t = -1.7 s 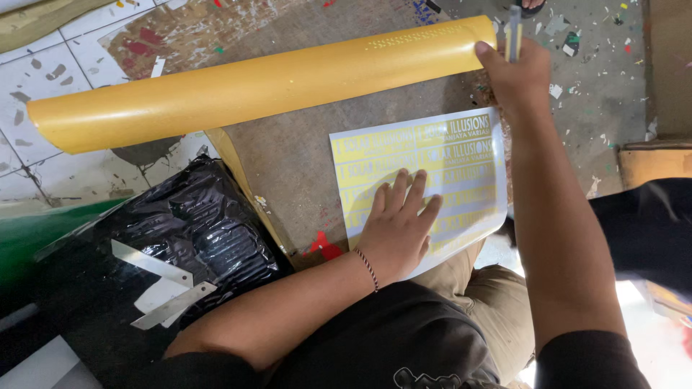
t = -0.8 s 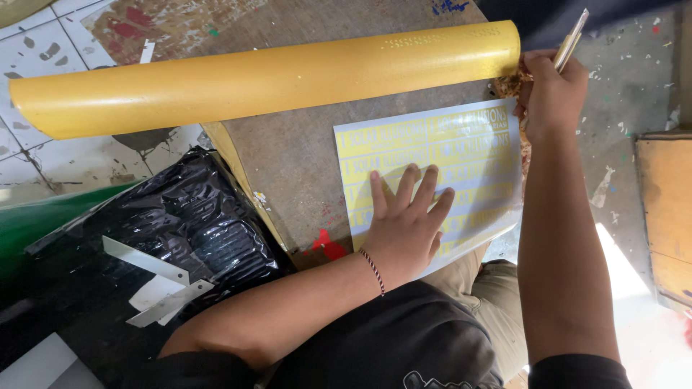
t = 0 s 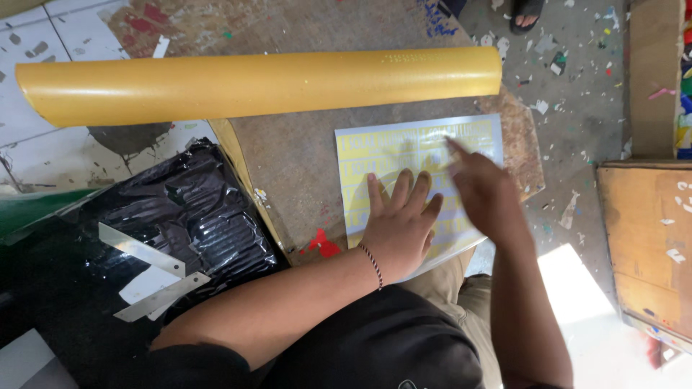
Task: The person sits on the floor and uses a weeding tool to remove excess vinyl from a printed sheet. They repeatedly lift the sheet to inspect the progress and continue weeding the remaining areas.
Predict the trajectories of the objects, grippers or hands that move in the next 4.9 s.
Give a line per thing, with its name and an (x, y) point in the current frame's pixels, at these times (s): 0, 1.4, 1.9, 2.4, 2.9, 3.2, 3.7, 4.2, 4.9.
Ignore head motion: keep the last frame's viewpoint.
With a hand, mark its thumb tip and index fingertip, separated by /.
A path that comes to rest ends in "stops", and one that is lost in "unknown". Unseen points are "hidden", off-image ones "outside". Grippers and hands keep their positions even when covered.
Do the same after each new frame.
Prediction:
slim craft knife: (463, 158) (417, 175) (417, 173) (418, 172) (421, 170) stops
right hand: (456, 172)/(452, 143) (415, 197)/(409, 164) (417, 195)/(409, 164) (416, 194)/(409, 164) (419, 191)/(412, 163) (418, 191)/(411, 161) stops

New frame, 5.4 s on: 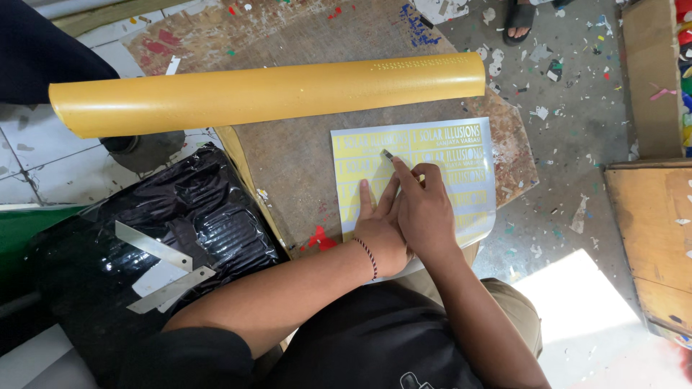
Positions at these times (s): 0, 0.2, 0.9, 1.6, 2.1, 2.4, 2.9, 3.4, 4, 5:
slim craft knife: (404, 168) (403, 167) (403, 167) (463, 180) (453, 309) (464, 287) (485, 308) hidden hidden hidden
left hand: (419, 244)/(421, 195) (417, 242)/(419, 197) (415, 245)/(419, 196) (421, 250)/(426, 194) (417, 243)/(416, 191) (410, 231)/(417, 191) (406, 226)/(418, 199) (423, 188)/(426, 178) (346, 138)/(358, 152) (342, 136)/(355, 154)
right hand: (406, 191)/(397, 160) (405, 188)/(397, 159) (406, 190)/(399, 161) (463, 197)/(466, 175) (440, 311)/(453, 310) (458, 285)/(466, 288) (462, 298)/(459, 291) outside outside outside

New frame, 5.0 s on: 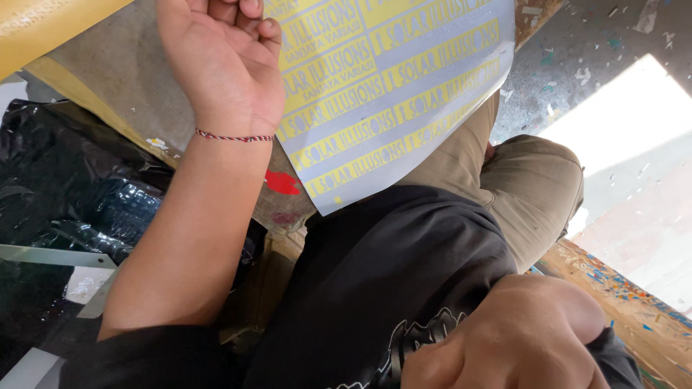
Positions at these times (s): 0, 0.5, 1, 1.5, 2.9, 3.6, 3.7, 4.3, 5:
sheet with yellow lettering: (373, 67) (373, 67) (373, 67) (373, 67) (373, 67) (373, 67) (373, 67) (372, 70) (345, 76)
slim craft knife: hidden hidden (479, 166) (405, 190) (397, 196) (568, 117) (570, 107) (539, 108) (528, 109)
right hand: outside outside (433, 171)/(412, 163) (375, 190)/(385, 196) (377, 199)/(371, 191) (524, 103)/(520, 105) (536, 93)/(540, 79) (503, 97)/(503, 89) (480, 95)/(493, 89)

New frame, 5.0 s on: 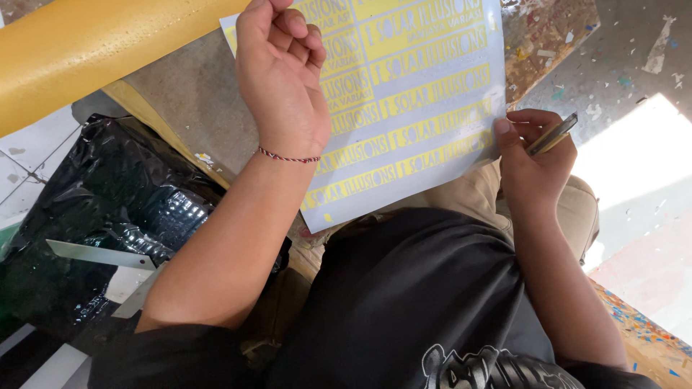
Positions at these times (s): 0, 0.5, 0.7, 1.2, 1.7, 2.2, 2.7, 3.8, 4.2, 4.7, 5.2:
yellow vinyl roll: (108, 45) (108, 45) (108, 45) (108, 45) (108, 45) (108, 45) (108, 45) outside outside outside outside
sheet with yellow lettering: (376, 99) (379, 85) stops
slim craft knife: (548, 138) (603, 135) (664, 80) outside outside (513, 235) (552, 196) outside outside outside outside
left hand: (261, 1)/(284, 8) outside (386, 13)/(403, 13) (414, 88)/(419, 63) (417, 104)/(419, 85) (417, 95)/(419, 81) (426, 102)/(430, 86) (418, 47)/(431, 35) outside (336, 4)/outside (334, 8)/outside
right hand: (501, 123)/(514, 118) (572, 110)/(571, 103) (620, 53)/(620, 40) outside outside (503, 238)/(516, 231) (524, 198)/(514, 187) outside outside outside outside

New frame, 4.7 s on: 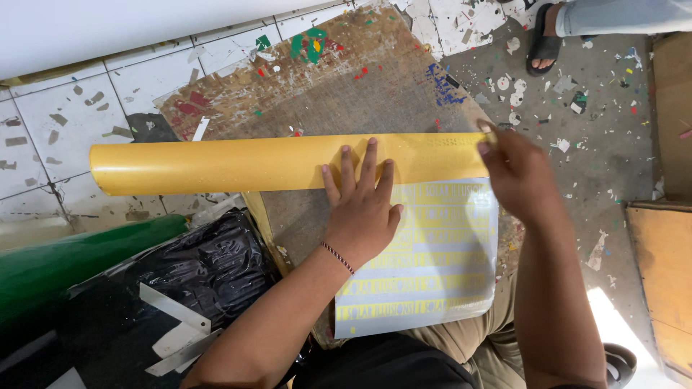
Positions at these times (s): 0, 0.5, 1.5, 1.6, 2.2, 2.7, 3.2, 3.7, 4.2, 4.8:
slim craft knife: (490, 136) (433, 149) (425, 148) stops
right hand: (484, 147)/(484, 124) (427, 150)/(421, 137) (407, 141)/(423, 141) (406, 142)/(422, 141) (403, 143)/(420, 143) stops

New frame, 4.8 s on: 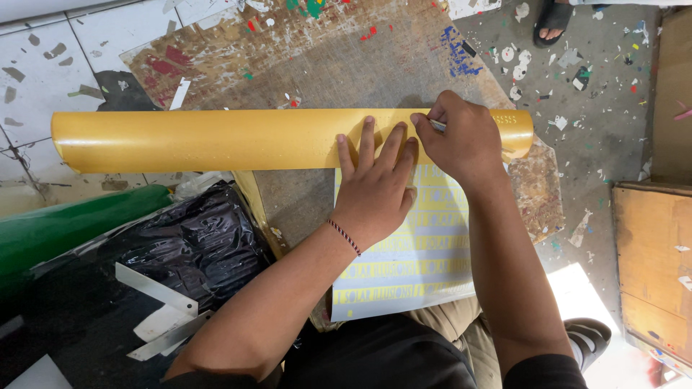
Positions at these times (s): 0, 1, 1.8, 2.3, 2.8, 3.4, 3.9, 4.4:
yellow vinyl roll: (292, 139) (281, 136) (310, 130) stops
sheet with yellow lettering: (413, 232) (413, 232) (428, 225) (423, 225) (463, 231) (464, 235) stops
slim craft knife: (437, 125) (472, 192) (467, 206) (449, 234) (483, 241) (427, 224) (407, 225) (405, 222)
left hand: (409, 192)/(410, 142) (403, 186)/(415, 145) (416, 198)/(426, 166) (417, 185)/(419, 171) (396, 185)/(388, 177) (386, 191)/(382, 177) (378, 184)/(375, 178) (375, 186)/(374, 179)
right hand: (416, 118)/(437, 120) (451, 180)/(463, 187) (455, 199)/(463, 197) (435, 228)/(440, 225) (470, 235)/(476, 232) (417, 230)/(421, 205) (400, 227)/(400, 207) (398, 223)/(398, 204)

